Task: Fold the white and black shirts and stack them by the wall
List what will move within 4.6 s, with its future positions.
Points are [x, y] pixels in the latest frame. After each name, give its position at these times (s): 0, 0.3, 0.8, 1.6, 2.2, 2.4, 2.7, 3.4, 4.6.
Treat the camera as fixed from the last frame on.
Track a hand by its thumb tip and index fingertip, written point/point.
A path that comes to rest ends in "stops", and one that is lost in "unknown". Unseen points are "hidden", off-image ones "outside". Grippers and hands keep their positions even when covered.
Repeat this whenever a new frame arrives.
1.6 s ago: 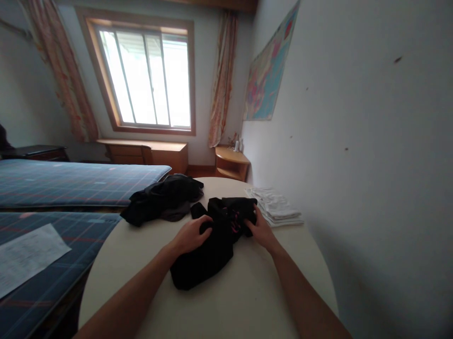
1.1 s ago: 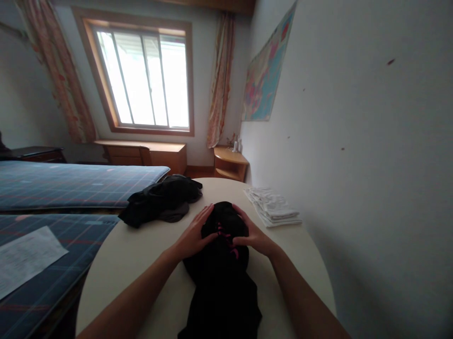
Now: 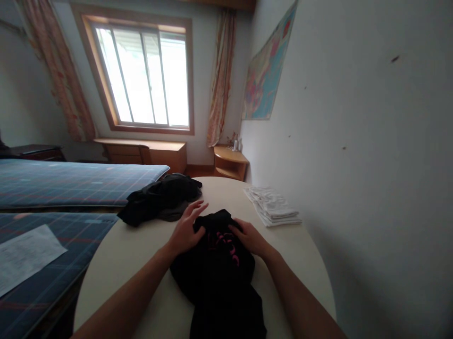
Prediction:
black T-shirt with pink lettering: [219, 269] [220, 270] [216, 263] [216, 263] [218, 262] [220, 266] [225, 260] [224, 272] [224, 262]
left hand: [204, 226]/[209, 208] [218, 236]/[222, 226] [189, 203]/[190, 202] [190, 208]/[188, 214] [207, 228]/[218, 221] [214, 232]/[220, 220] [209, 240]/[216, 225] [217, 232]/[220, 220] [214, 229]/[205, 227]
right hand: [229, 226]/[225, 226] [231, 233]/[228, 217] [235, 223]/[232, 217] [261, 206]/[258, 203] [241, 221]/[244, 201] [237, 227]/[229, 218] [275, 209]/[274, 200] [225, 234]/[222, 217] [258, 206]/[260, 203]

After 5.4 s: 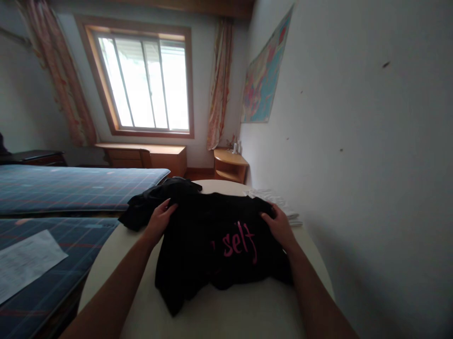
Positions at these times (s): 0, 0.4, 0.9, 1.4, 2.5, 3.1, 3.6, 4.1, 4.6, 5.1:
black T-shirt with pink lettering: [221, 241] [220, 251] [221, 245] [226, 207] [220, 209] [219, 209] [218, 213] [218, 212] [218, 213] [218, 222]
left hand: [181, 205]/[181, 201] [196, 234]/[186, 214] [184, 210]/[189, 203] [198, 192]/[197, 181] [192, 212]/[174, 192] [181, 209]/[172, 195] [188, 224]/[179, 200] [172, 204]/[169, 199] [173, 210]/[171, 204] [162, 231]/[166, 224]
right hand: [261, 213]/[261, 203] [251, 225]/[251, 212] [257, 228]/[254, 221] [247, 196]/[251, 185] [261, 217]/[258, 216] [255, 230]/[249, 219] [261, 223]/[257, 222] [262, 216]/[258, 214] [266, 241]/[261, 231] [282, 246]/[278, 244]

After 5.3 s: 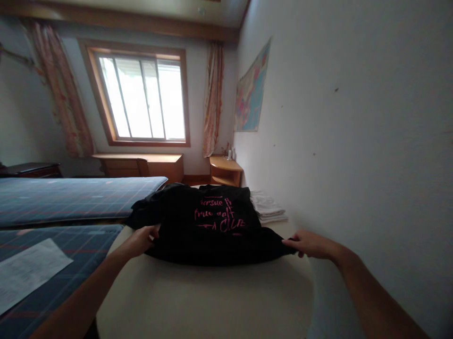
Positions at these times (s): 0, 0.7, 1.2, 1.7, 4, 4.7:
black T-shirt with pink lettering: [216, 227] [216, 242] [215, 251] [214, 251] [213, 243] [214, 243]
left hand: [148, 245]/[155, 240] [175, 285]/[181, 286] [186, 265]/[194, 256] [158, 242]/[165, 232] [208, 226]/[209, 218] [208, 226]/[209, 218]
right hand: [279, 243]/[292, 256] [282, 290]/[274, 288] [260, 304]/[249, 282] [234, 324]/[224, 326] [266, 183]/[263, 182] [239, 204]/[238, 203]

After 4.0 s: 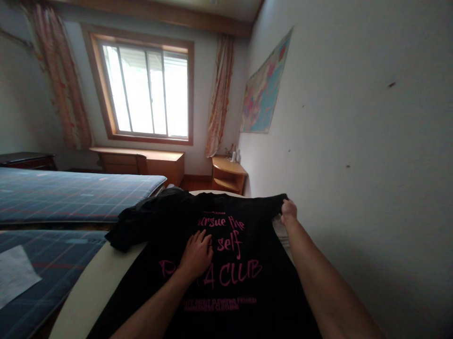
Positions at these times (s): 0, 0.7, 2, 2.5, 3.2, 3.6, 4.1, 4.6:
black T-shirt with pink lettering: [214, 270] [216, 270] [215, 271] [213, 271] [211, 274] [207, 278] [206, 284] [199, 288]
right hand: [282, 196]/[277, 194] [248, 219]/[246, 217] [258, 217]/[253, 205] [232, 241]/[224, 220] [246, 257]/[243, 248] [256, 321]/[248, 290] outside/[246, 282] outside

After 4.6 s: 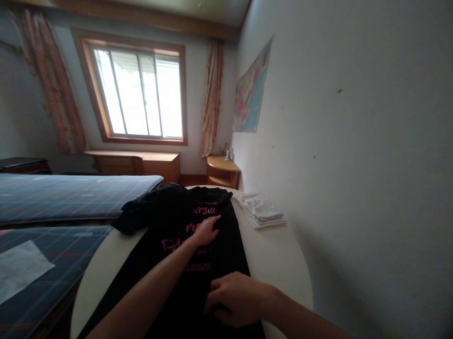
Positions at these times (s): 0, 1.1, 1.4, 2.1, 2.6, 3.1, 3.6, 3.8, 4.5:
black T-shirt with pink lettering: [194, 256] [193, 247] [192, 246] [191, 246] [191, 244] [191, 243] [191, 247] [190, 246] [198, 252]
left hand: [216, 232]/[220, 217] [214, 232]/[219, 224] [214, 233]/[219, 224] [214, 233]/[217, 224] [213, 234]/[217, 225] [212, 235]/[216, 223] [212, 234]/[217, 222] [218, 234]/[224, 225] [256, 275]/[256, 274]
right hand: [221, 317]/[206, 315] [226, 198]/[227, 195] [225, 191]/[226, 189] [216, 195]/[218, 190] [226, 189]/[225, 187] [212, 194]/[216, 190] [219, 199]/[220, 197] [227, 207]/[225, 204] [235, 216]/[233, 213]

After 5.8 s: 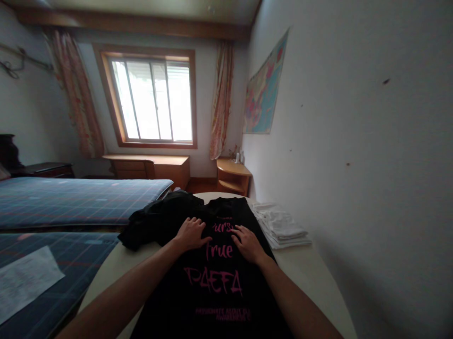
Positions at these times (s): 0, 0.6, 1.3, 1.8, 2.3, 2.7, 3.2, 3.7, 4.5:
left hand: [211, 239]/[205, 231] [182, 194]/[180, 194] [178, 195]/[169, 188] [178, 220]/[171, 208] [169, 218]/[169, 214] [166, 218]/[170, 209] [185, 230]/[193, 234] [185, 231]/[186, 219] [185, 233]/[194, 232]
right hand: [232, 236]/[230, 231] [232, 237]/[230, 231] [226, 226]/[227, 221] [213, 209]/[213, 206] [213, 208]/[212, 201] [206, 207]/[208, 203] [186, 195]/[186, 198] unknown

